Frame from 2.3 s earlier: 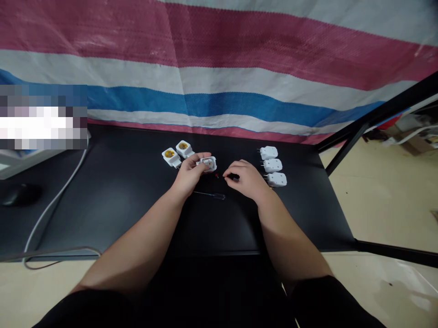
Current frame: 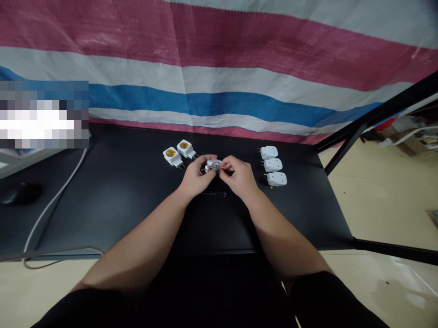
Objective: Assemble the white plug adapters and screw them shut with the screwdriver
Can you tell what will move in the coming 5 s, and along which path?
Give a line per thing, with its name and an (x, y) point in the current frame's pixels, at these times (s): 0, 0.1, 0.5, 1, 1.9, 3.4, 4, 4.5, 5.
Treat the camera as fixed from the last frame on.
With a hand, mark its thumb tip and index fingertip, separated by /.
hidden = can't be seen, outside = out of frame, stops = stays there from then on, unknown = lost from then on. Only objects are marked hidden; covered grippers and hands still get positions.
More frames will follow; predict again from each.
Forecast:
left hand: (215, 172)/(217, 158) (215, 173)/(217, 158) (216, 173)/(216, 158) (219, 173)/(219, 160) (210, 163)/(210, 154) (213, 170)/(212, 156) (212, 171)/(212, 155) (220, 172)/(217, 154) unknown
right hand: (221, 170)/(221, 169) (221, 170)/(220, 169) (222, 169)/(222, 169) (220, 168)/(225, 166) (216, 172)/(211, 172) (223, 170)/(222, 167) (223, 165)/(222, 164) (223, 168)/(221, 164) (217, 172)/(217, 161)

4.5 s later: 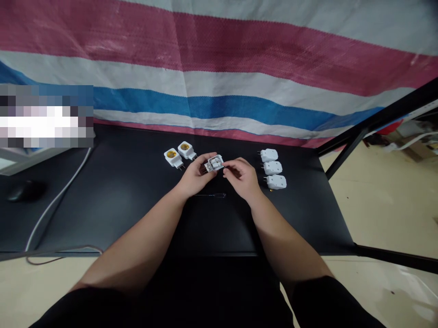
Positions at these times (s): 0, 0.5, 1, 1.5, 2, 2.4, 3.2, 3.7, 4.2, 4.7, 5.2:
small red and black switch piece: (224, 167) (220, 168) (218, 171) (216, 174) (215, 173) (215, 173) (216, 172) (216, 172) (217, 171) (220, 168) (222, 166)
right hand: (222, 170)/(221, 166) (216, 173)/(217, 163) (214, 174)/(218, 169) (211, 178)/(215, 174) (213, 175)/(216, 172) (212, 176)/(217, 172) (213, 178)/(220, 171) (213, 178)/(220, 173) (214, 177)/(220, 171) (217, 172)/(221, 168) (219, 169)/(223, 166)

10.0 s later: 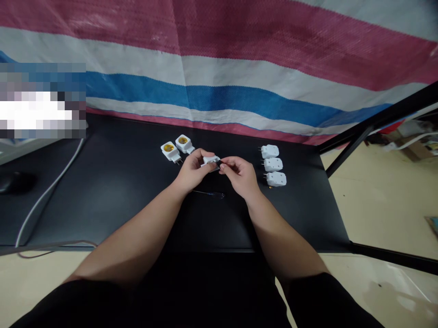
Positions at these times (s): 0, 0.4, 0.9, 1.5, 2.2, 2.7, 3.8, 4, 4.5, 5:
white plug adapter body: (211, 162) (211, 162) (212, 165) (217, 169) stops
white adapter cover: hidden hidden hidden hidden (240, 180) (237, 180) (238, 169) stops
left hand: (218, 165)/(212, 158) (218, 165)/(212, 157) (218, 165)/(212, 160) (220, 171)/(217, 163) (219, 181)/(221, 167) (219, 182)/(221, 170) (216, 179)/(218, 167) (219, 179)/(216, 161) (190, 141)/(197, 151) (202, 157)/(200, 153)
right hand: (217, 164)/(219, 162) (218, 164)/(220, 161) (218, 166)/(221, 165) (220, 165)/(222, 163) (234, 180)/(229, 174) (242, 190)/(233, 183) (242, 177)/(239, 175) (239, 179)/(236, 177) stops

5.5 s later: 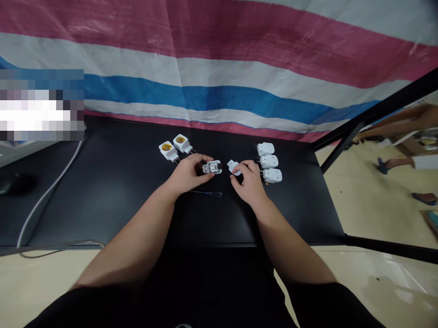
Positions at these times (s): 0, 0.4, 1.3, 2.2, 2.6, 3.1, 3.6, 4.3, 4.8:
white plug adapter body: (212, 167) (215, 171) (212, 168) (214, 171) (213, 171) (214, 171) (213, 171) (217, 169) (216, 175)
white adapter cover: (234, 168) (234, 168) (229, 165) (217, 170) (215, 170) (215, 170) (214, 171) (218, 169) (216, 176)
left hand: (213, 175)/(213, 162) (216, 179)/(217, 164) (216, 178)/(215, 159) (220, 180)/(216, 168) (218, 178)/(216, 166) (219, 179)/(217, 166) (217, 179)/(216, 167) (219, 172)/(216, 152) (218, 169)/(215, 158)
right hand: (234, 175)/(233, 174) (234, 175)/(233, 174) (234, 173)/(232, 171) (222, 177)/(215, 177) (221, 177)/(216, 176) (222, 177)/(217, 177) (219, 179)/(214, 177) (216, 178)/(220, 172) (208, 185)/(216, 171)

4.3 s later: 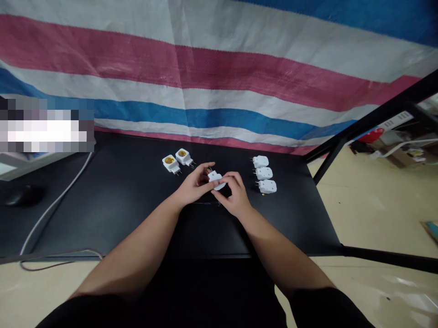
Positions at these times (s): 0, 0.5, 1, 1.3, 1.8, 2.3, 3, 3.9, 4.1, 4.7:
white plug adapter body: (216, 180) (215, 187) (214, 185) (206, 180) (200, 181) (189, 178) (195, 185) (200, 179) (201, 176) (200, 175)
white adapter cover: (217, 180) (216, 188) (214, 185) (206, 180) (200, 181) (189, 178) (196, 185) (201, 179) (201, 177) (201, 176)
thin dark-handled screwdriver: (208, 203) (208, 203) (208, 203) (208, 203) (208, 203) (223, 184) (224, 183) (225, 179) (225, 175) (225, 171)
left hand: (218, 184)/(216, 165) (217, 181)/(214, 171) (222, 195)/(214, 174) (212, 176)/(209, 174) (204, 178)/(203, 174) (195, 176)/(197, 169) (198, 170)/(204, 175) (211, 177)/(207, 176) stops
right hand: (215, 189)/(219, 184) (208, 196)/(215, 182) (212, 195)/(219, 184) (213, 193)/(218, 184) (207, 201)/(210, 193) (227, 185)/(224, 183) (224, 185)/(225, 183) (227, 173)/(229, 185) (227, 177)/(229, 177) (230, 175)/(230, 181)

